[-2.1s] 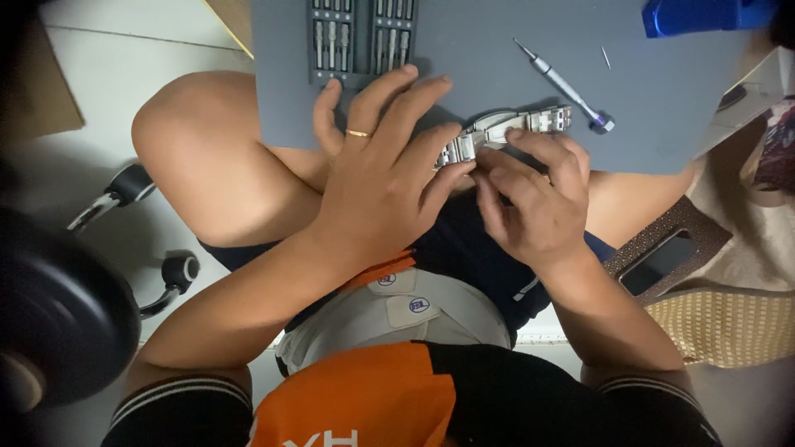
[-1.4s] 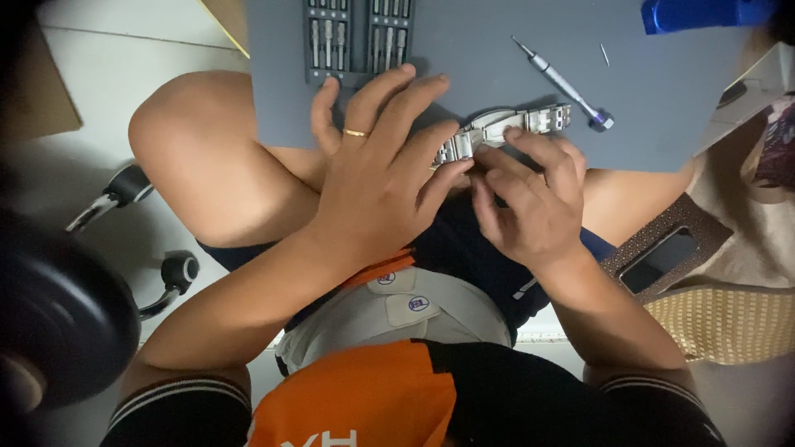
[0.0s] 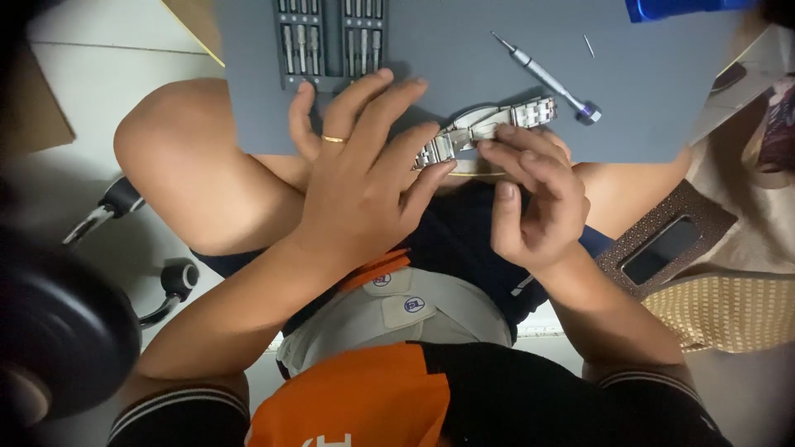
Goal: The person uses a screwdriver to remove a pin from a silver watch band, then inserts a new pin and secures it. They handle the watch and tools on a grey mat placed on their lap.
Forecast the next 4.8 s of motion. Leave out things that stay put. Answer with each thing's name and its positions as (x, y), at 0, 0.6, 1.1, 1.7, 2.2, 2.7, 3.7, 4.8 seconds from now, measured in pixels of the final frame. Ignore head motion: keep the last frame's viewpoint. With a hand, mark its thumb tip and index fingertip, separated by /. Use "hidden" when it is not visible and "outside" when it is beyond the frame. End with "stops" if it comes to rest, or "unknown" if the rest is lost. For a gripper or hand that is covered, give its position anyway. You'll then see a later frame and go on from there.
silver metal-band watch: (478, 128) (478, 128) (479, 128) (478, 125) (476, 125) (476, 126) (478, 128) (492, 117)
small silver screwdriver: (548, 78) (548, 78) (548, 78) (548, 78) (548, 78) (548, 78) (548, 78) (658, 179)
left hand: (449, 151)/(431, 136) (446, 152)/(431, 133) (452, 155)/(430, 135) (451, 159)/(433, 139) (453, 161)/(431, 141) (452, 160)/(429, 139) (452, 160)/(431, 144) (463, 160)/(460, 132)
right hand: (505, 175)/(526, 155) (475, 178)/(483, 165) (455, 160)/(471, 149) (456, 162)/(467, 173) (467, 157)/(485, 180) (463, 156)/(482, 184) (465, 154)/(495, 175) (645, 184)/(730, 184)

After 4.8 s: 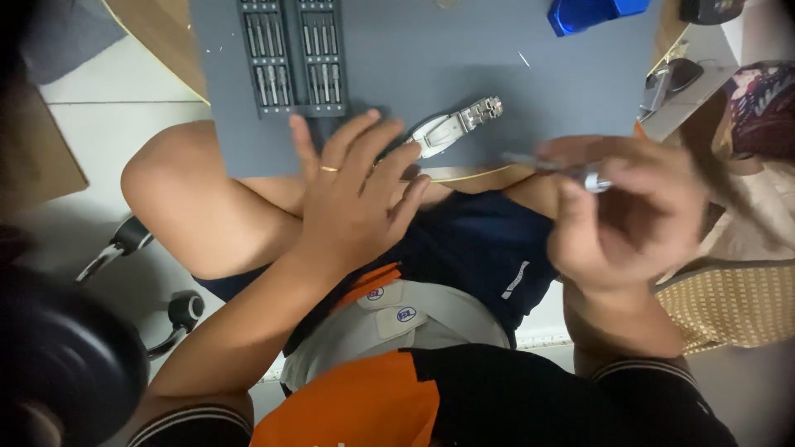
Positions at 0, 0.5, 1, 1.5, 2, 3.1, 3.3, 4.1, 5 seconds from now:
small silver screwdriver: (556, 168) (454, 166) (446, 172) (441, 174) (441, 175) (440, 181) (436, 183) (425, 175) hidden
left hand: (422, 171)/(413, 146) (423, 158)/(409, 128) (417, 156)/(410, 129) (416, 157)/(412, 132) (418, 157)/(411, 132) (418, 157)/(412, 133) (421, 156)/(417, 143) (423, 154)/(416, 119) (425, 155)/(425, 134)
right hand: (560, 174)/(613, 165) (472, 172)/(509, 160) (468, 178)/(506, 168) (467, 181)/(502, 177) (469, 183)/(501, 178) (472, 189)/(499, 184) (458, 191)/(483, 191) (423, 175)/(445, 182) (443, 167)/(453, 164)

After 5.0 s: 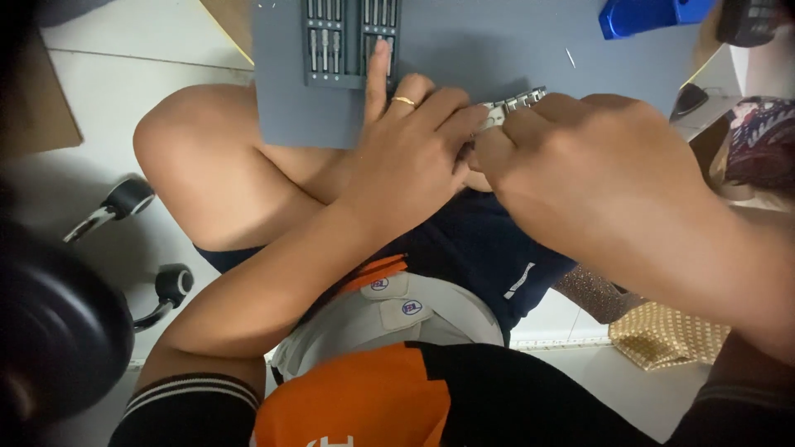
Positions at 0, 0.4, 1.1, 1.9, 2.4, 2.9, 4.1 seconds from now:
silver metal-band watch: (496, 115) (496, 114) (500, 107) (498, 105) (498, 105) (498, 105) (513, 95)
right hand: (509, 143)/(521, 140) (516, 148)/(524, 160) (512, 137)/(518, 125) (489, 143)/(520, 139) (509, 139)/(511, 139) (503, 135)/(510, 144) (502, 125)/(502, 139)

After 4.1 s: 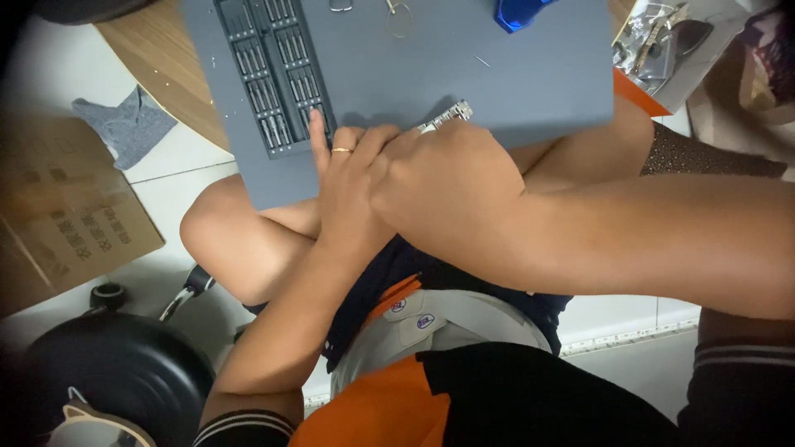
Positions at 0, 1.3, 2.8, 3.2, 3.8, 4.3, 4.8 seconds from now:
silver metal-band watch: (435, 123) (442, 139) (438, 193) (440, 196) (437, 155) (444, 150) (450, 160)
left hand: (412, 165)/(414, 131) (435, 179)/(424, 121) (450, 224)/(452, 236) (392, 164)/(429, 127) (434, 188)/(400, 114) (431, 175)/(429, 115) (437, 179)/(434, 117)
right hand: (412, 157)/(416, 168) (568, 104)/(545, 76) (473, 211)/(440, 165) (456, 212)/(465, 163) (483, 166)/(511, 86) (476, 165)/(492, 97) (483, 165)/(505, 127)

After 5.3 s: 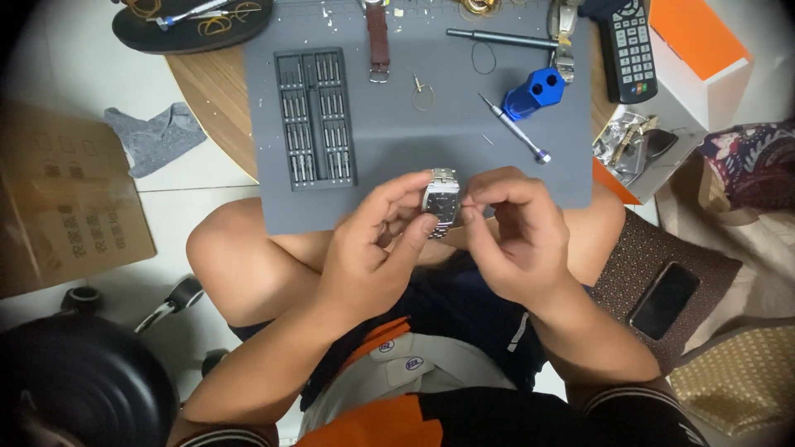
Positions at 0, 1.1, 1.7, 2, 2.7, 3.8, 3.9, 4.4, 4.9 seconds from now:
silver metal-band watch: (441, 204) (431, 203) (437, 206) (418, 215) (399, 228) (418, 210) (418, 208) (414, 203) (411, 208)
left hand: (430, 219)/(429, 170) (423, 219)/(416, 173) (425, 219)/(422, 176) (409, 236)/(404, 188) (376, 248)/(388, 205) (420, 211)/(432, 194) (418, 209)/(432, 192) (403, 206)/(420, 181) (398, 211)/(412, 189)
right hand: (465, 210)/(476, 197) (446, 230)/(496, 184) (445, 224)/(464, 194) (637, 76)/(640, 62) (586, 1)/outside (291, 95)/(242, 66) (293, 103)/(240, 67) outside outside

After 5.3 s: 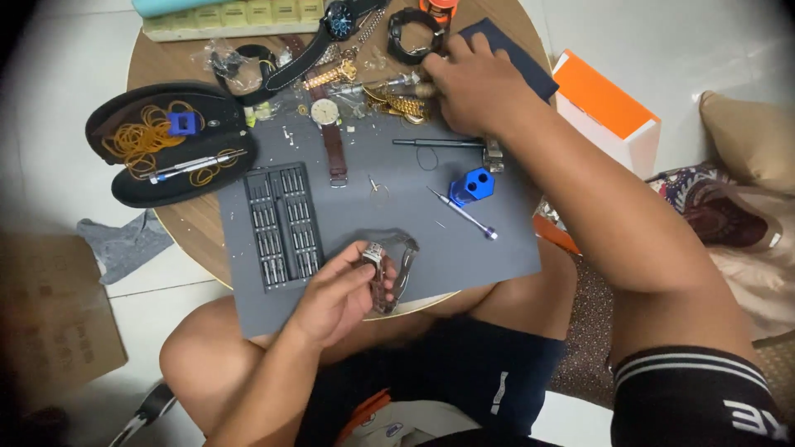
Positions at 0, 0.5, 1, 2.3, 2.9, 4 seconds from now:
silver metal-band watch: (385, 268) (383, 265) (372, 261) (373, 257) hidden (260, 409)
white watch: (465, 28) (442, 38) (433, 78) (433, 78) hidden hidden
tan twine spool: (425, 89) (414, 39) hidden hidden hidden hidden
orange and white cardboard box: (599, 137) (599, 137) (598, 173) (557, 191) hidden hidden
left hand: (369, 271)/(382, 253) (365, 268)/(377, 249) (352, 262)/(363, 244) (340, 266)/(369, 247) outside (271, 436)/(286, 417)
right hand: (447, 93)/(436, 68) (438, 52)/(434, 34) (540, 103)/(559, 99) (591, 202)/(604, 198) (524, 308)/(534, 299) (364, 339)/(361, 325)

